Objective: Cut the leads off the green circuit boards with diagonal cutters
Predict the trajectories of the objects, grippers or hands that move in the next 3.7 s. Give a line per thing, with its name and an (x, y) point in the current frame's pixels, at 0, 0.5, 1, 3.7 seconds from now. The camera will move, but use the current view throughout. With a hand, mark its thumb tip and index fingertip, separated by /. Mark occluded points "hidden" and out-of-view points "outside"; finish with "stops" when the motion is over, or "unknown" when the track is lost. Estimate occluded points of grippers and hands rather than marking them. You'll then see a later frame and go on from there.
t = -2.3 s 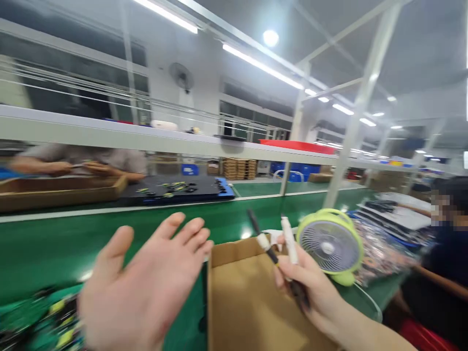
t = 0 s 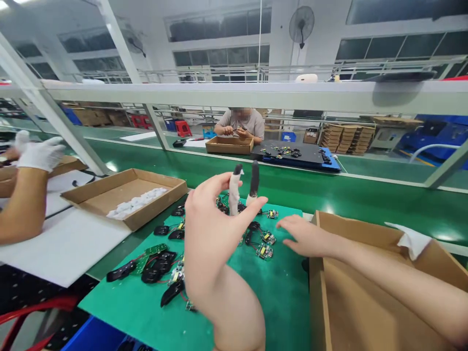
diagonal cutters with taped black handles: (244, 198) (243, 204) (256, 208) hidden
left hand: (264, 194)/(244, 179) (265, 204)/(237, 185) (271, 211)/(251, 187) unknown
right hand: (286, 242)/(276, 233) (275, 248)/(264, 241) unknown

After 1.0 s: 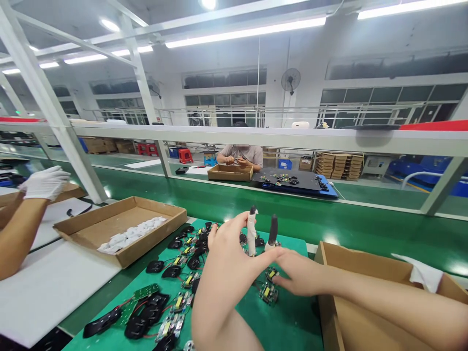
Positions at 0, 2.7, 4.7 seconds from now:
diagonal cutters with taped black handles: (262, 241) hidden (375, 262)

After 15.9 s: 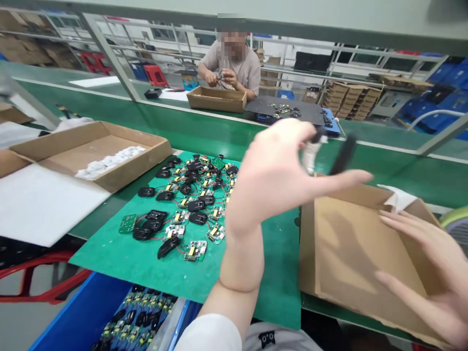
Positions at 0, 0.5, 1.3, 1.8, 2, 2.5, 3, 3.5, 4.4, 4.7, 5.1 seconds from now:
diagonal cutters with taped black handles: (324, 164) (238, 165) (334, 184) (436, 205) (434, 215) (417, 215) (398, 206) (382, 207) (415, 247) (413, 253) (420, 255)
green circuit board with wired black housing: (257, 213) (257, 213) (345, 218) (398, 258) (400, 259) (399, 262) (409, 260) (408, 256) (413, 266) (430, 277) (447, 282)
left hand: (371, 166)/(329, 160) (271, 158)/(240, 151) unknown

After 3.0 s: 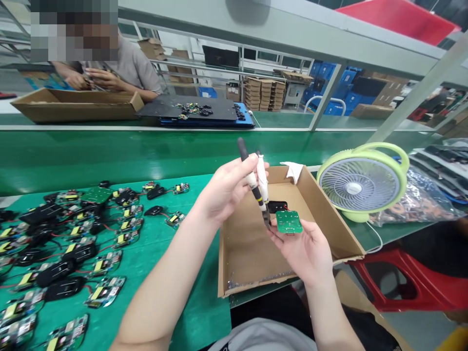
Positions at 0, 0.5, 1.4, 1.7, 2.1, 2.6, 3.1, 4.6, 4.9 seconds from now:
diagonal cutters with taped black handles: (258, 185) (256, 189) (283, 213) (287, 217) (290, 216) (290, 217) (288, 220) (293, 229) (289, 232)
green circuit board with wired black housing: (289, 222) (289, 219) (291, 226) (299, 230) (306, 229) (306, 229) (305, 232) (310, 241) (308, 243)
left hand: (263, 154)/(267, 164) (269, 164)/(265, 166) (303, 195)/(296, 182) (305, 192)/(297, 191) (296, 189)/(296, 194) (280, 172)/(296, 189) (258, 158)/(306, 191) (225, 154)/(293, 164) (231, 156)/(294, 165)
right hand: (296, 218)/(286, 216) (298, 216)/(287, 213) (272, 230)/(288, 222) (278, 228)/(288, 218) (285, 227)/(295, 219) (283, 228)/(294, 218) (278, 232)/(295, 227) (282, 239)/(303, 234) (277, 242)/(303, 239)

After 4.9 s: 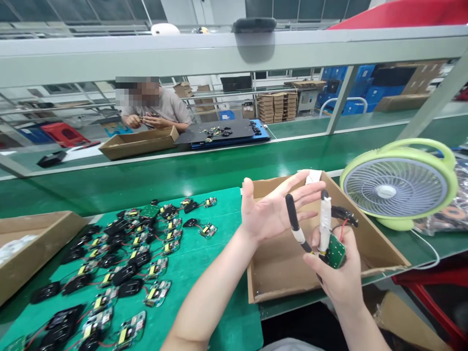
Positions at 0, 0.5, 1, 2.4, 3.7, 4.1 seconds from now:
diagonal cutters with taped black handles: (313, 240) (301, 238) (287, 234) (255, 209) (249, 204) (246, 204)
green circuit board with wired black housing: (335, 252) (324, 252) (315, 241) (323, 240) (313, 237) (314, 235)
left hand: (251, 172)/(311, 172) (298, 185)/(321, 192) (278, 184)/(284, 201) (224, 165)/(236, 185) (218, 172)/(226, 177) (222, 178)/(222, 172)
right hand: (301, 250)/(330, 247) (290, 250)/(321, 247) (305, 234)/(314, 243) (327, 218)/(321, 226) (321, 218)/(315, 225) (323, 217)/(316, 225)

